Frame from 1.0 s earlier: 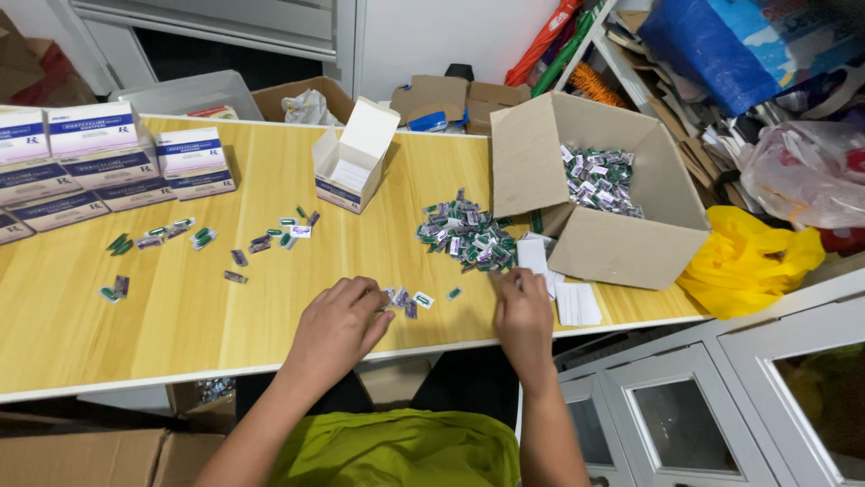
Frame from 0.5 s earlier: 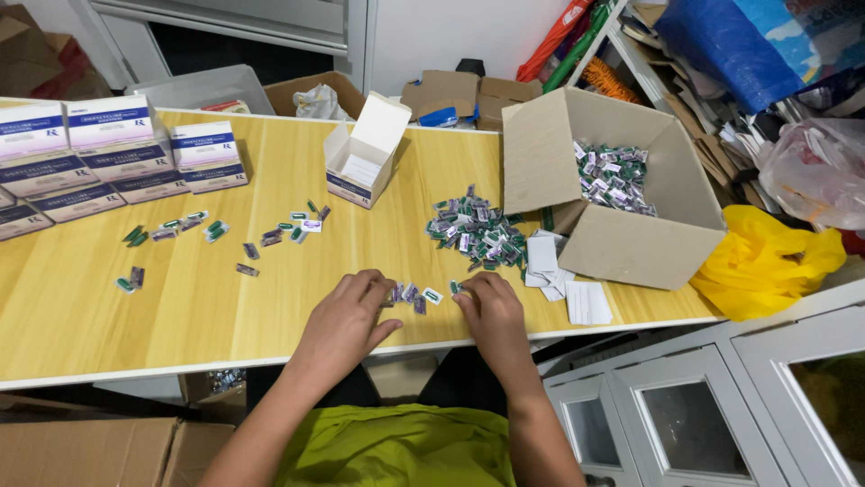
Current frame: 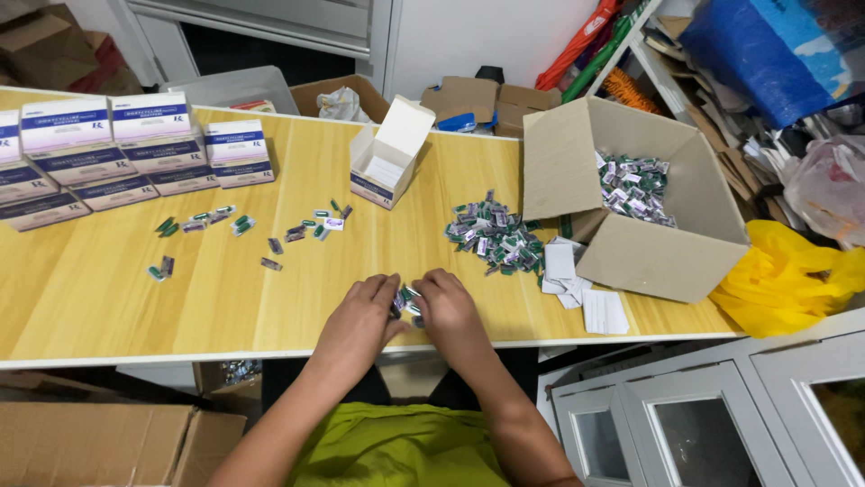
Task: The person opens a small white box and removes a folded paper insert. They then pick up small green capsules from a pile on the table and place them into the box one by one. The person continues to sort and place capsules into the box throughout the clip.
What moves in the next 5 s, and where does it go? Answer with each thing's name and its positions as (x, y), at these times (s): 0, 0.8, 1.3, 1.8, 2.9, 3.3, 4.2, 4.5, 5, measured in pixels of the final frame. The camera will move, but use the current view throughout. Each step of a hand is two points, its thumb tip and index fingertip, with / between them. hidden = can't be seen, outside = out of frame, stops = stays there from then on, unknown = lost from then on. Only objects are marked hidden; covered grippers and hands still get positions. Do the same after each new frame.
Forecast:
small bunch of capsule packets: (406, 303) (373, 304) stops
white-backed capsule packet: hidden hidden hidden hidden (517, 274) (516, 272) (490, 272) stops
left hand: (402, 328)/(394, 276) (368, 341)/(362, 281) (373, 322)/(355, 278) (449, 303)/(441, 272) (482, 297)/(490, 272) (478, 297)/(481, 262) (453, 290)/(459, 280) stops
right hand: (416, 300)/(415, 284) (420, 327)/(419, 297) (440, 289)/(442, 282) (449, 238)/(440, 220) (527, 288)/(524, 279) (527, 291)/(521, 281) (526, 269)/(526, 250) (531, 260)/(535, 253) (528, 253)/(530, 248)

